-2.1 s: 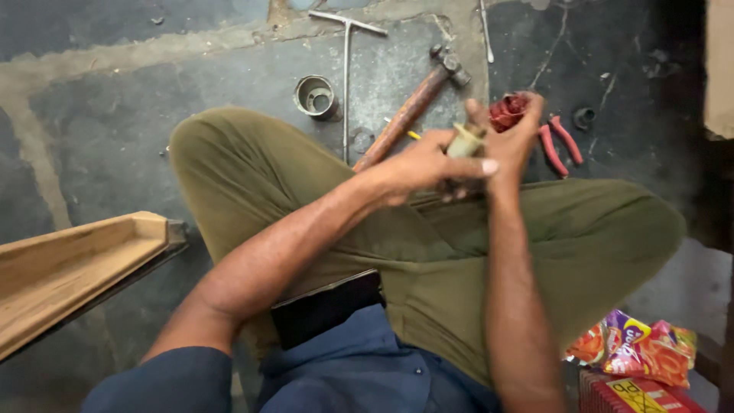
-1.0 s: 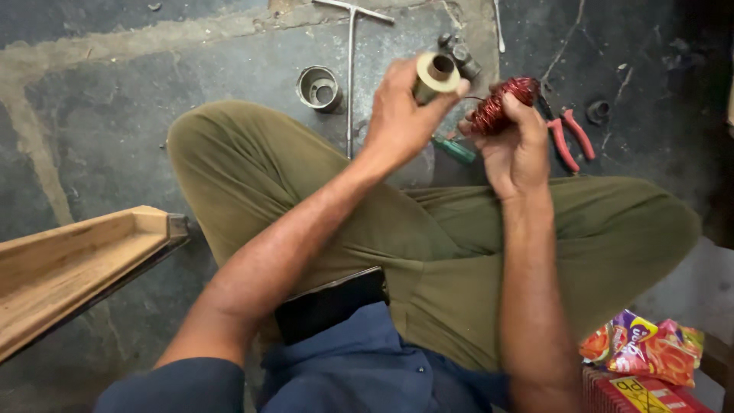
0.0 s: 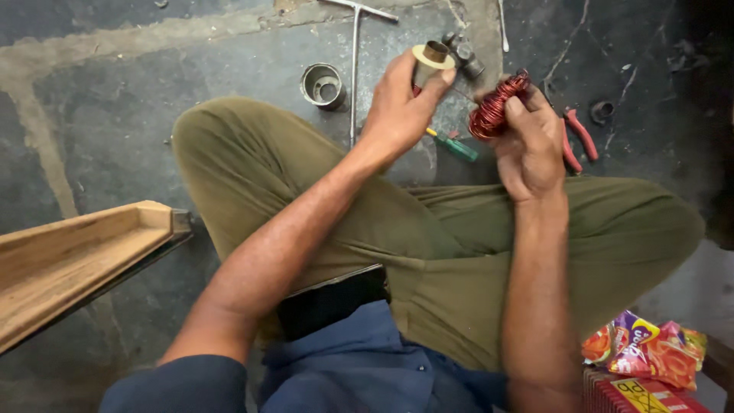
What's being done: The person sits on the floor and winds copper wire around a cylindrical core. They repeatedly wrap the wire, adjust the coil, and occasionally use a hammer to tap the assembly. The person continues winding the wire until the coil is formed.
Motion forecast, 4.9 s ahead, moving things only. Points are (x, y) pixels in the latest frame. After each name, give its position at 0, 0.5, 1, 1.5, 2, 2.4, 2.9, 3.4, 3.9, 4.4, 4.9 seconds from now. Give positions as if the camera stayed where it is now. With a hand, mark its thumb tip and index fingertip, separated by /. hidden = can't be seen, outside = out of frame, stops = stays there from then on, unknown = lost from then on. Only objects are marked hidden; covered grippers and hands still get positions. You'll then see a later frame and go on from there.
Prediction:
cream cylindrical spool core: (431, 65) (489, 166) (428, 77) (419, 85) (447, 90) (492, 132) (557, 122) (514, 11) (496, 93) (479, 97) (470, 66)
bundle of red copper wire: (498, 106) (490, 102) (493, 128) (494, 107) (513, 116) (497, 102) (494, 108) (463, 40) (459, 55) (462, 36) (436, 29)
left hand: (449, 77)/(438, 62) (500, 172)/(500, 143) (443, 84)/(427, 69) (446, 84)/(441, 85) (457, 99)/(456, 87) (462, 119)/(480, 110) (472, 131)/(525, 66) (483, 49)/(475, 35) (482, 46)/(472, 68) (470, 45)/(470, 31) (457, 26)/(441, 15)
right hand: (513, 103)/(506, 84) (463, 103)/(483, 102) (483, 115)/(481, 102) (483, 94)/(489, 97) (504, 95)/(510, 100) (538, 85)/(506, 89) (533, 86)/(507, 78) (502, 92)/(465, 95) (528, 81)/(513, 69) (474, 91)/(488, 78) (447, 79)/(465, 43)

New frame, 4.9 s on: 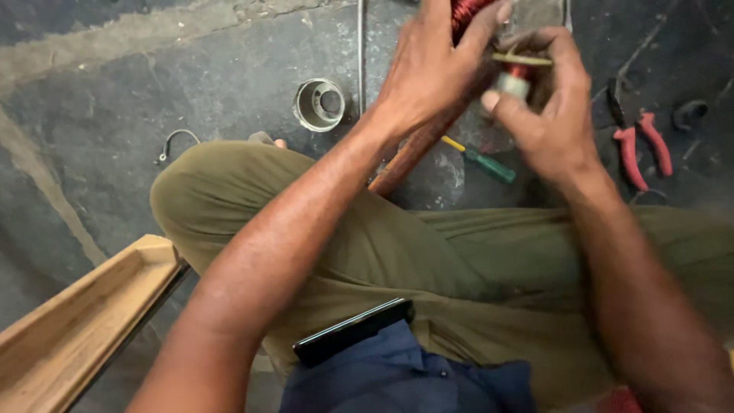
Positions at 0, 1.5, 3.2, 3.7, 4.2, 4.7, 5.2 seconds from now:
cream cylindrical spool core: (515, 83) (457, 135) (457, 135) (482, 95) (514, 84) (552, 64) (546, 36)
bundle of red copper wire: (470, 14) (466, 47) (461, 43) outside (472, 14) (487, 100) (516, 88)
left hand: (500, 13)/outside (478, 61)/(459, 29) (477, 62)/(458, 31) (488, 9)/outside (495, 11)/outside (505, 52)/(489, 84) (521, 124)/(509, 112)
right hand: (482, 95)/(509, 43) (539, 110)/(542, 50) unknown

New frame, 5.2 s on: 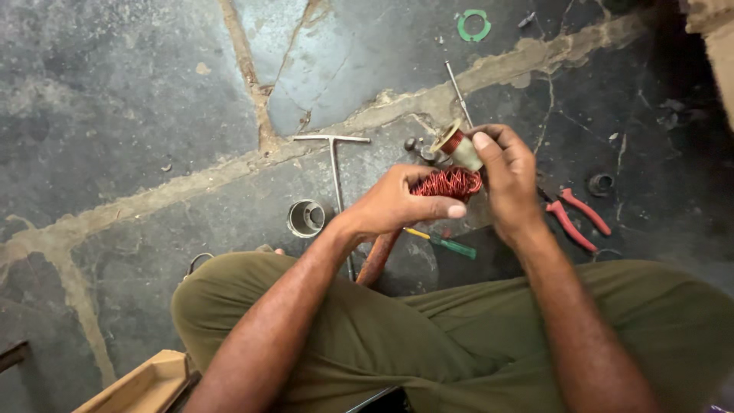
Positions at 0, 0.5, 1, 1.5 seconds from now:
cream cylindrical spool core: (461, 149) (468, 151) (472, 163) (479, 161)
bundle of red copper wire: (447, 185) (437, 160) (422, 144) (432, 155)
left hand: (455, 208)/(452, 202) (424, 155)/(444, 153) (410, 125)/(431, 134) (434, 163)/(438, 122)
right hand: (482, 139)/(469, 136) (483, 141)/(459, 145) (490, 146)/(472, 148) (496, 135)/(482, 149)

